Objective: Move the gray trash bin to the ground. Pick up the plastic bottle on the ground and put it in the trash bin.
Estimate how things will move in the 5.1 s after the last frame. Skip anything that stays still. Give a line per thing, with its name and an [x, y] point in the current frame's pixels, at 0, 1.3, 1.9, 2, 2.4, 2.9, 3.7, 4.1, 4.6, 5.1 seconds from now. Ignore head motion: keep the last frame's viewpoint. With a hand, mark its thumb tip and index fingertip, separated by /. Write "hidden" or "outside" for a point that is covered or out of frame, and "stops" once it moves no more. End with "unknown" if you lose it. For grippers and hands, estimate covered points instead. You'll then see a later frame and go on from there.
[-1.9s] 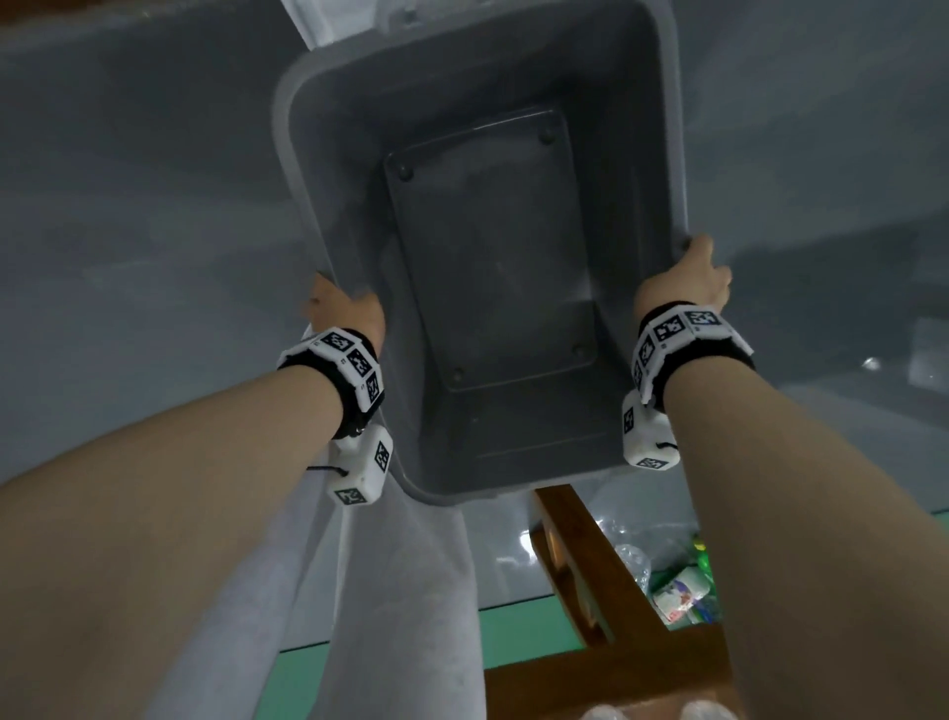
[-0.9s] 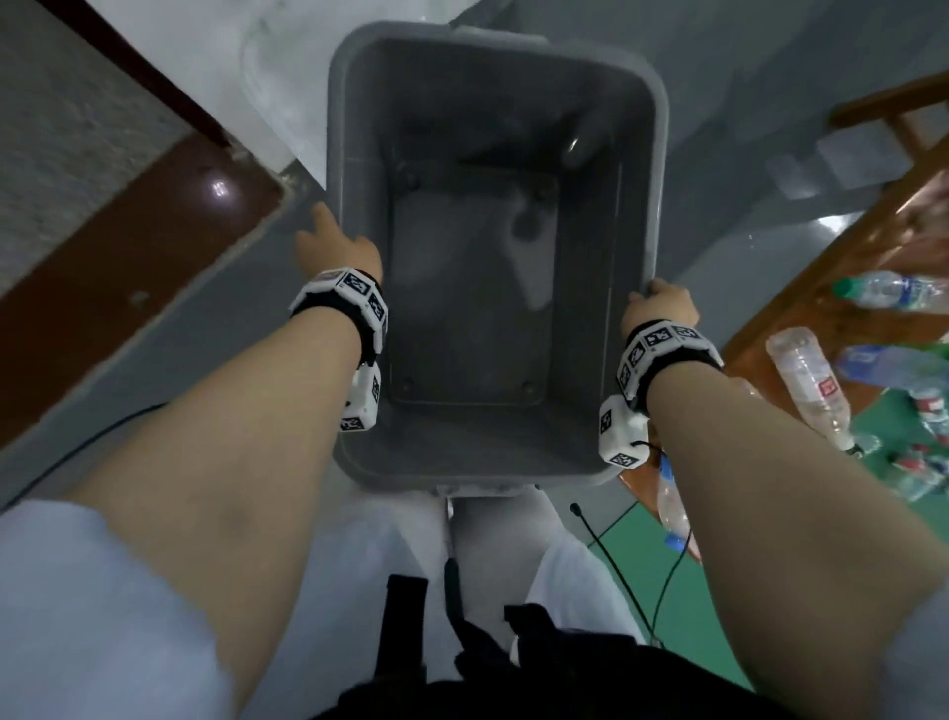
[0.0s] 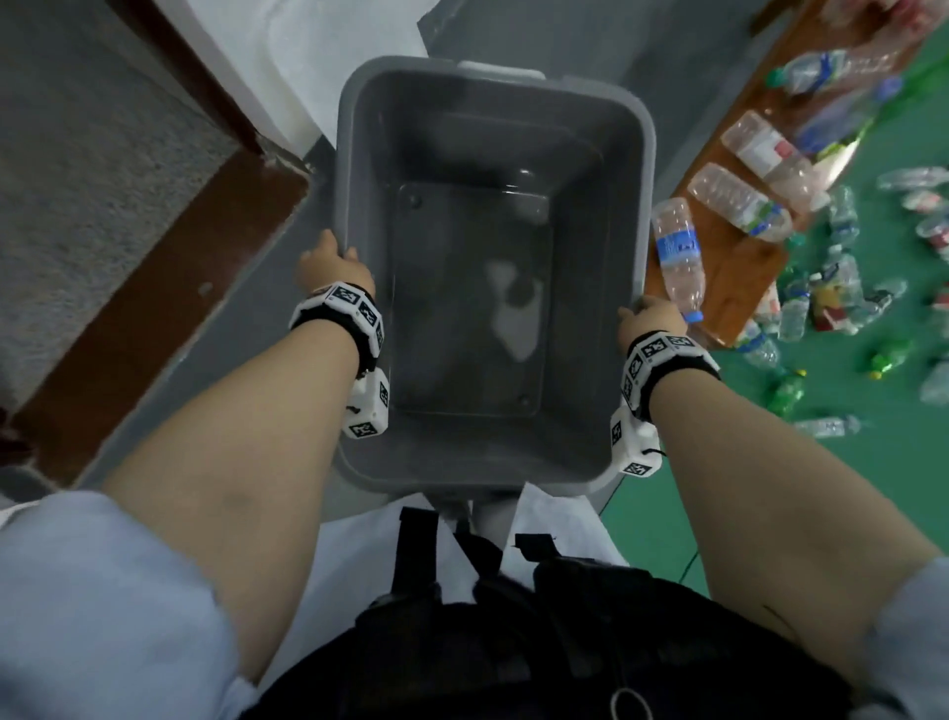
gray plastic trash bin: [492, 282] [730, 483] [891, 481] [904, 481] outside outside [888, 456] [899, 454] [914, 472] [893, 467]
left hand: [345, 249]/[325, 237] [845, 522]/[821, 481] outside outside outside outside outside outside outside outside
right hand: [625, 309]/[630, 313] outside outside outside outside outside outside outside outside outside

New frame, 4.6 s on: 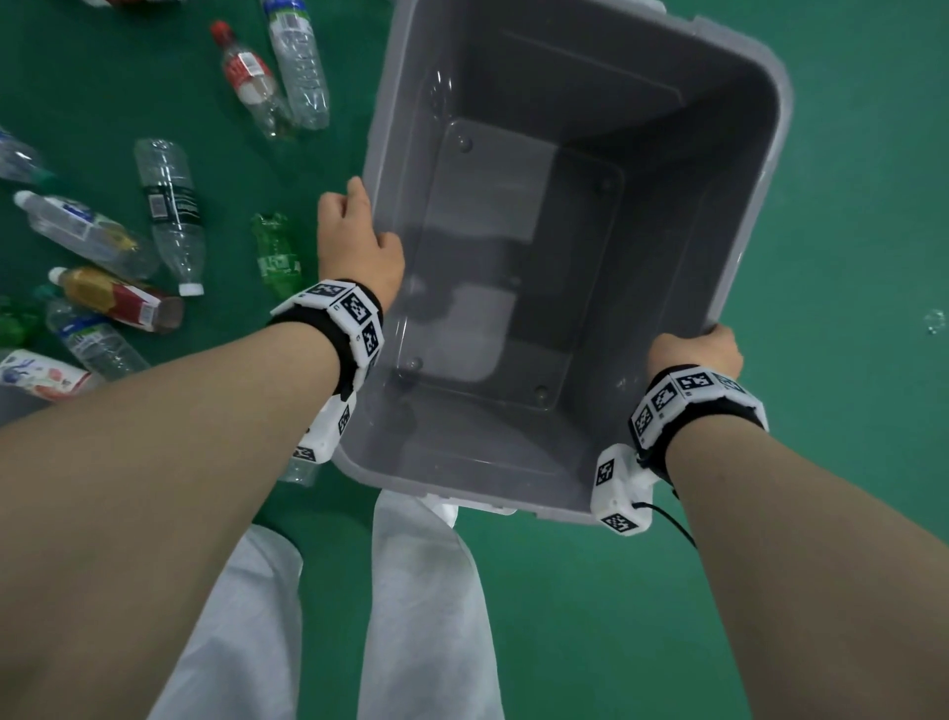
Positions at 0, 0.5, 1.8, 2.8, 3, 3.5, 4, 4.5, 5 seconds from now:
gray plastic trash bin: [549, 249] [529, 265] [532, 282] stops
small green soda bottle with yellow cap: hidden hidden [210, 451] [183, 431] [207, 405] [479, 352] [541, 346] [506, 343] [504, 357]
clear water bottle with teal cap and blue-green label: [301, 471] hidden [302, 434] [257, 440] [302, 435] [528, 433] [536, 408] [511, 392] [503, 388]
left hand: [379, 229]/[344, 173] [375, 272]/[338, 221] [214, 454]/[183, 459] [211, 449]/[170, 438] [241, 432]/[194, 405] [493, 394]/[454, 339] [530, 375]/[523, 325] [490, 360]/[496, 323] [494, 344]/[492, 332]
right hand: [675, 351]/[699, 331] [641, 344]/[674, 319] [285, 447]/[322, 436] [217, 470]/[289, 429] [252, 463]/[334, 424] [492, 426]/[530, 441] [520, 399]/[532, 419] [501, 369]/[514, 408] [491, 374]/[501, 401]

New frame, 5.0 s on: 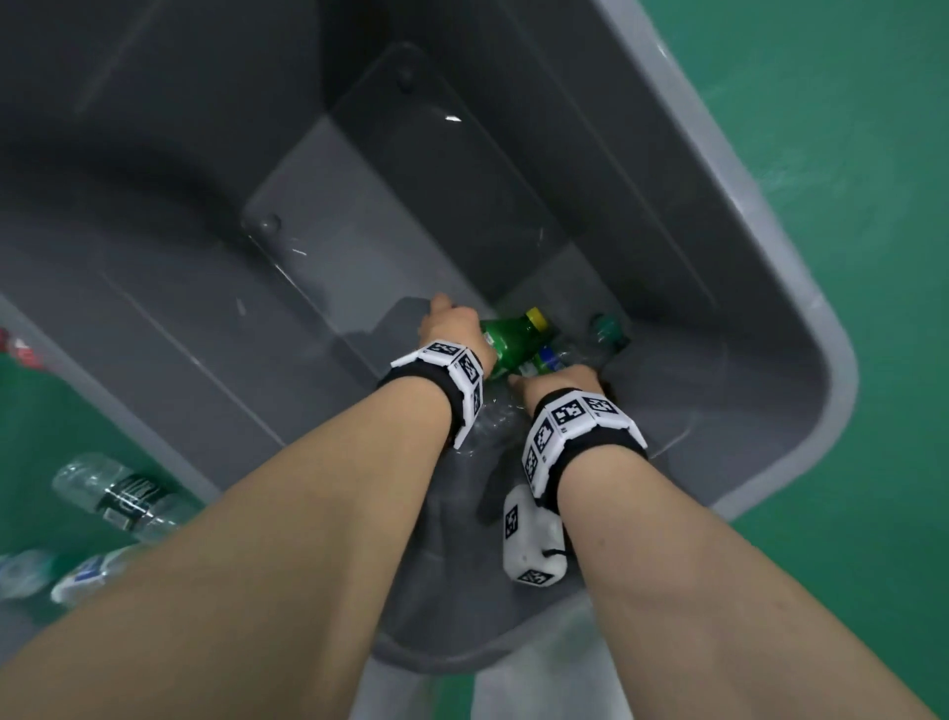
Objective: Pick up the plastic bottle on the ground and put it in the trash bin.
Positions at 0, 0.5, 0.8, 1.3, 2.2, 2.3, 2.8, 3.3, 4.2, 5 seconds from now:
small green soda bottle with yellow cap: [504, 341] [465, 330] stops
clear water bottle with teal cap and blue-green label: [541, 368] [495, 414] stops
clear bottle with dark green label and white cap: [126, 499] [126, 499] [126, 499] [126, 499] [130, 500] [130, 499] [17, 555] outside [460, 232] [452, 260]
small green soda bottle with yellow cap: [234, 463] [234, 463] [234, 463] [234, 463] [242, 451] [243, 451] [181, 503] [183, 490] [548, 336] [510, 343]
left hand: [478, 342]/[467, 329] [453, 430]/[464, 409] [329, 548]/[347, 523] [77, 647]/[107, 623] [164, 499]/[135, 524] [163, 497]/[135, 523] [43, 580]/[18, 574] outside [462, 286]/[416, 224] [441, 302]/[422, 242]
right hand: [509, 374]/[554, 383] [510, 460]/[512, 433] [383, 558]/[378, 525] [153, 652]/[134, 635] [207, 491]/[251, 431] [206, 488]/[251, 434] [76, 549]/[167, 478] outside/[166, 455] [509, 300]/[550, 337] [484, 315]/[531, 354]

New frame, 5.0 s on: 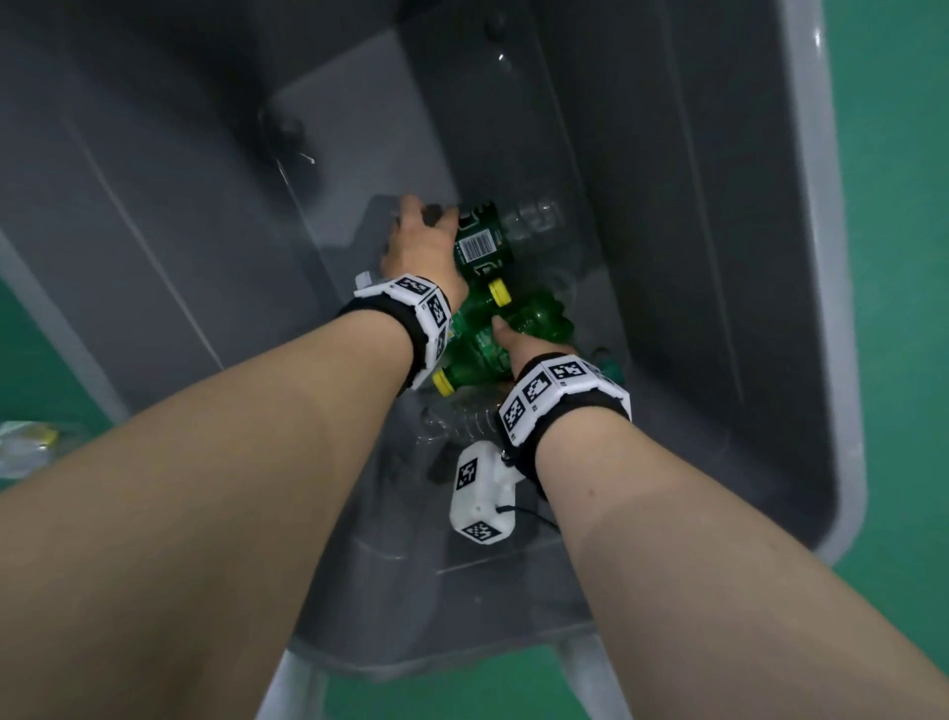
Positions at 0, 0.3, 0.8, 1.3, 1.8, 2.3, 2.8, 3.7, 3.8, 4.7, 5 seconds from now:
clear bottle with dark green label and white cap: [477, 242] [458, 236] stops
clear water bottle with teal cap and blue-green label: [101, 525] [101, 525] [101, 525] [101, 525] [101, 525] [101, 525] [103, 528] outside outside [503, 272] [525, 289]
bottle with yellow and red label and white cap: [66, 495] [66, 495] [66, 495] [66, 495] [66, 495] [74, 491] [64, 497] outside outside [561, 416] [563, 383]
left hand: [452, 283]/[452, 212] [442, 290]/[431, 257] [240, 355]/[271, 340] outside [25, 601]/[57, 595] [113, 552]/[125, 573] [90, 560]/[100, 580] outside outside [459, 388]/[403, 282] [484, 366]/[461, 285]
right hand: [493, 314]/[525, 367] [484, 355]/[499, 377] [276, 440]/[263, 460] outside outside/[30, 548] [82, 532]/[92, 476] [64, 553]/[88, 508] outside outside [494, 471]/[540, 491] [497, 404]/[544, 429]

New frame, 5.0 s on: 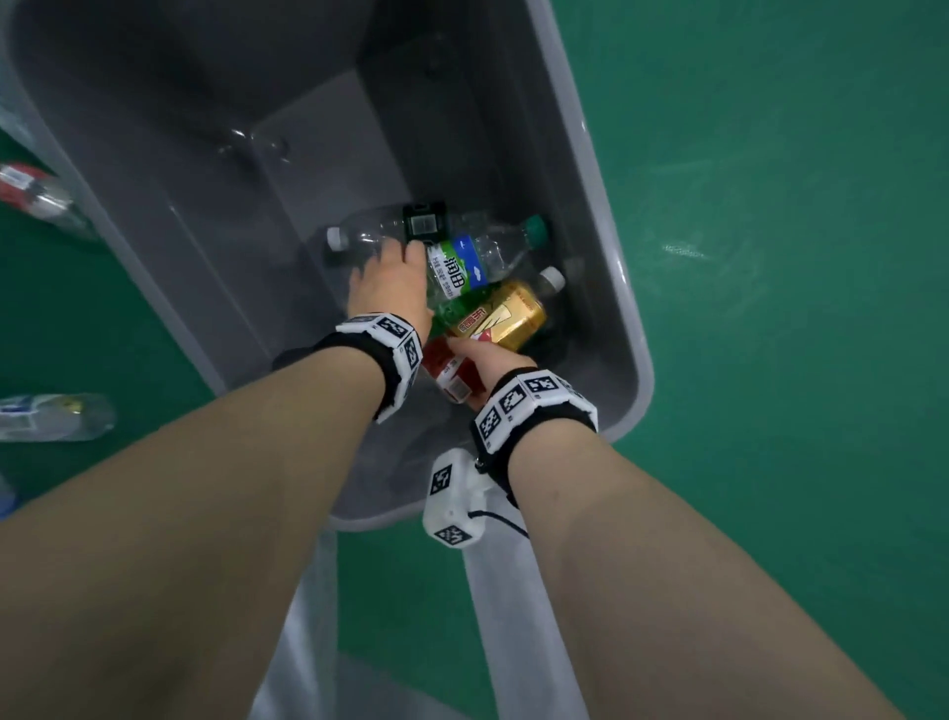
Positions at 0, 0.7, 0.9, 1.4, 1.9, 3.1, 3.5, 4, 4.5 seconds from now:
clear water bottle with teal cap and blue-green label: [463, 263] [461, 272] [456, 262] [365, 218] stops
bottle with yellow and red label and white cap: [492, 330] [491, 323] [496, 323] [496, 280] stops
large clear ribbed water bottle with teal cap: [187, 587] [187, 587] [187, 587] [187, 587] [187, 587] [190, 594] [167, 598] [64, 588] outside
bottle with white fruit-illustrated label: [122, 539] [122, 539] [122, 539] [122, 539] [122, 539] [116, 538] [114, 556] [83, 568] [55, 494]
left hand: [431, 314]/[413, 258] [431, 315]/[416, 251] [434, 304]/[412, 246] [304, 368]/[315, 353] [80, 566]/[110, 548] [170, 602]/[189, 626] [152, 609]/[163, 635] [65, 624]/[52, 641] outside
right hand: [439, 336]/[475, 357] [438, 314]/[463, 349] [443, 334]/[467, 359] [345, 396]/[375, 397] [88, 544]/[79, 559] [126, 560]/[117, 523] [122, 583]/[125, 542] [81, 608]/[107, 556] [29, 547]/[105, 486]

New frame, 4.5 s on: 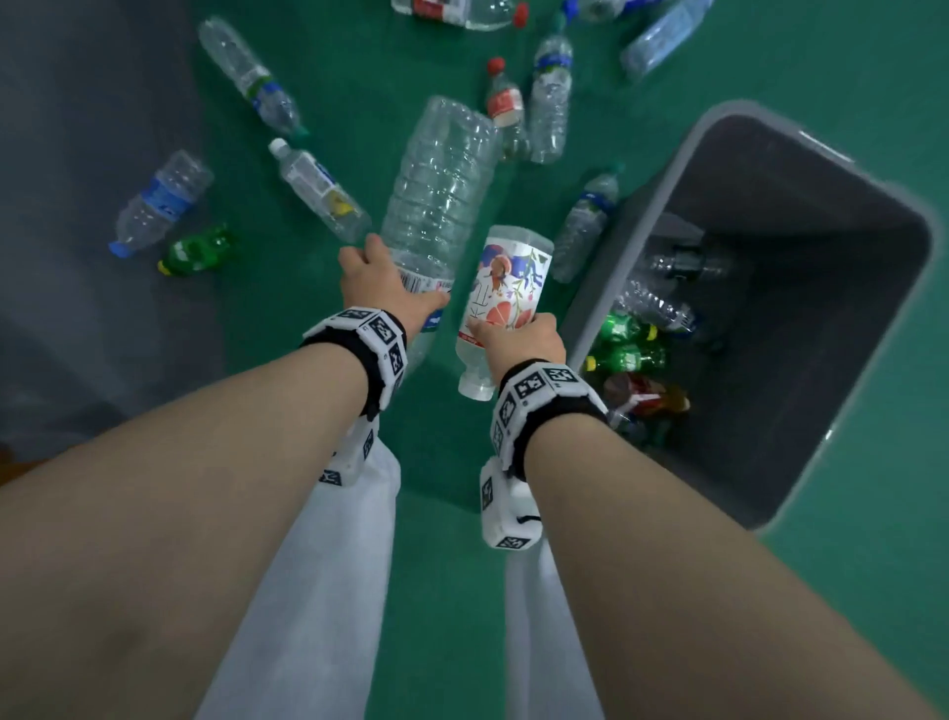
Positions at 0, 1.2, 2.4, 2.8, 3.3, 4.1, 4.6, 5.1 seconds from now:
large clear ribbed water bottle with teal cap: [432, 230] [765, 336] [695, 312] [685, 320] [685, 320] [685, 320] [685, 320] hidden
bottle with white fruit-illustrated label: [503, 304] [749, 413] [678, 369] [673, 368] [673, 368] [673, 368] [673, 368] hidden
left hand: [450, 292]/[378, 238] [740, 376]/[733, 301] [682, 341]/[674, 284] [701, 319]/[690, 307] [670, 282]/[646, 281] [425, 268]/[419, 287] [177, 192]/[185, 209] [131, 221]/[116, 219]
right hand: [476, 318]/[521, 325] [741, 403]/[729, 434] [667, 345]/[658, 393] [700, 359]/[684, 388] [714, 308]/[695, 322] [476, 274]/[472, 283] [242, 220]/[240, 225] [157, 260]/[183, 243]

